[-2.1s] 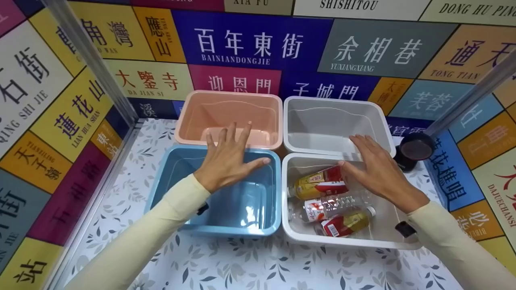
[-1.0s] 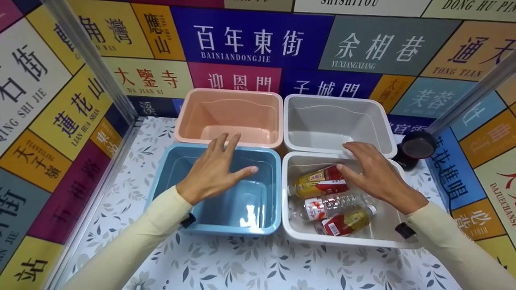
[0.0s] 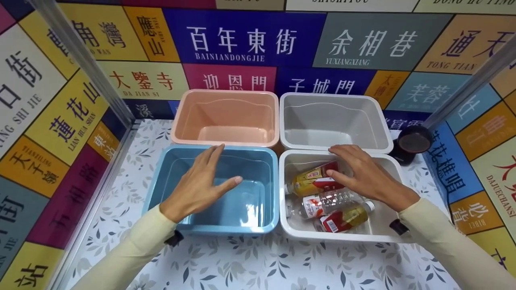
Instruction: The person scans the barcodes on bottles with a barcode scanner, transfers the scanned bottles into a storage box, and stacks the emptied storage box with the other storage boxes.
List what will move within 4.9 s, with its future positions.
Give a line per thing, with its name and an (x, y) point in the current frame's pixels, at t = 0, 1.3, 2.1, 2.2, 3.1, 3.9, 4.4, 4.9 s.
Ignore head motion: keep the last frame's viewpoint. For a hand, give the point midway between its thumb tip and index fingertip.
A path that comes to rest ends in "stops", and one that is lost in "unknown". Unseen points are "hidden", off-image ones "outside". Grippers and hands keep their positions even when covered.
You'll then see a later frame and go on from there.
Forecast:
left hand: (237, 156) (213, 168) (192, 171) (190, 173) (177, 177) (168, 177) (165, 179) (161, 179)
right hand: (333, 159) (331, 163) (329, 165) (328, 166) (325, 168) (323, 170) stops

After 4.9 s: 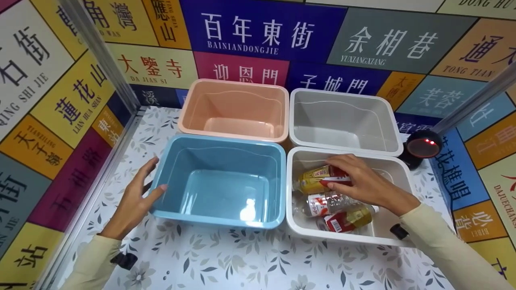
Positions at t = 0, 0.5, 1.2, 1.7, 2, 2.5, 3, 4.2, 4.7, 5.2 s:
tea bottle with red and gold label: (322, 179) (322, 179) (323, 180) (324, 179) (324, 179) (324, 179) (324, 179) (326, 177) (329, 175) (335, 168)
right hand: (331, 171) (331, 174) (331, 176) (331, 175) (331, 175) (331, 176) (331, 177) (338, 175) (342, 172) (350, 166)

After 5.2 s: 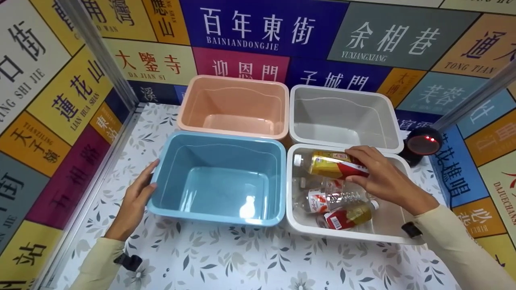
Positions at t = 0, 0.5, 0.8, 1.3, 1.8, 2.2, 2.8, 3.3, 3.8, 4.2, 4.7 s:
tea bottle with red and gold label: (335, 165) (346, 150) (354, 149) (362, 144) (370, 142) (378, 140) (392, 139) (403, 140) (413, 141) (420, 143) (426, 145)
right hand: (350, 163) (360, 152) (367, 151) (375, 149) (382, 147) (391, 146) (405, 146) (415, 147) (424, 148) (430, 150) (436, 152)

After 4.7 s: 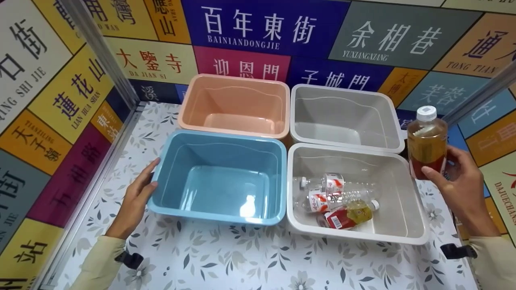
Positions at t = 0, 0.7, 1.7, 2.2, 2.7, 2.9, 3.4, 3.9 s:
tea bottle with red and gold label: (427, 145) (435, 150) (435, 156) (436, 158) (434, 159) (433, 160) (432, 160) (438, 156)
right hand: (437, 152) (446, 156) (444, 163) (446, 165) (443, 167) (441, 167) (439, 167) (447, 164)

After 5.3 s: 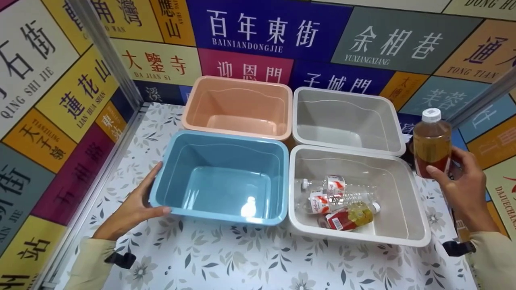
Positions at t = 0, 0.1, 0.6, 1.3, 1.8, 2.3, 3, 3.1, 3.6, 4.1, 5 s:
tea bottle with red and gold label: (432, 146) (431, 145) (425, 143) (416, 140) (408, 140) (398, 138) (388, 134) (387, 134) (381, 131) (375, 130) (366, 129)
right hand: (444, 151) (442, 151) (437, 149) (429, 146) (422, 144) (414, 141) (404, 137) (403, 137) (395, 133) (390, 131) (380, 129)

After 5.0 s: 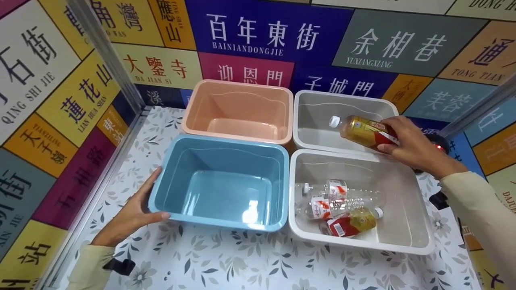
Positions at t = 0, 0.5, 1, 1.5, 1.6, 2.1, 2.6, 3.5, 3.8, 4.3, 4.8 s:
tea bottle with red and gold label: (368, 133) (362, 133) (358, 134) (351, 137) (350, 137) (344, 138) (340, 138) (332, 139) (331, 140) (328, 141) hidden
right hand: (382, 133) (376, 132) (374, 132) (368, 134) (367, 134) (361, 135) (357, 135) (348, 136) (347, 137) (342, 138) (340, 136)

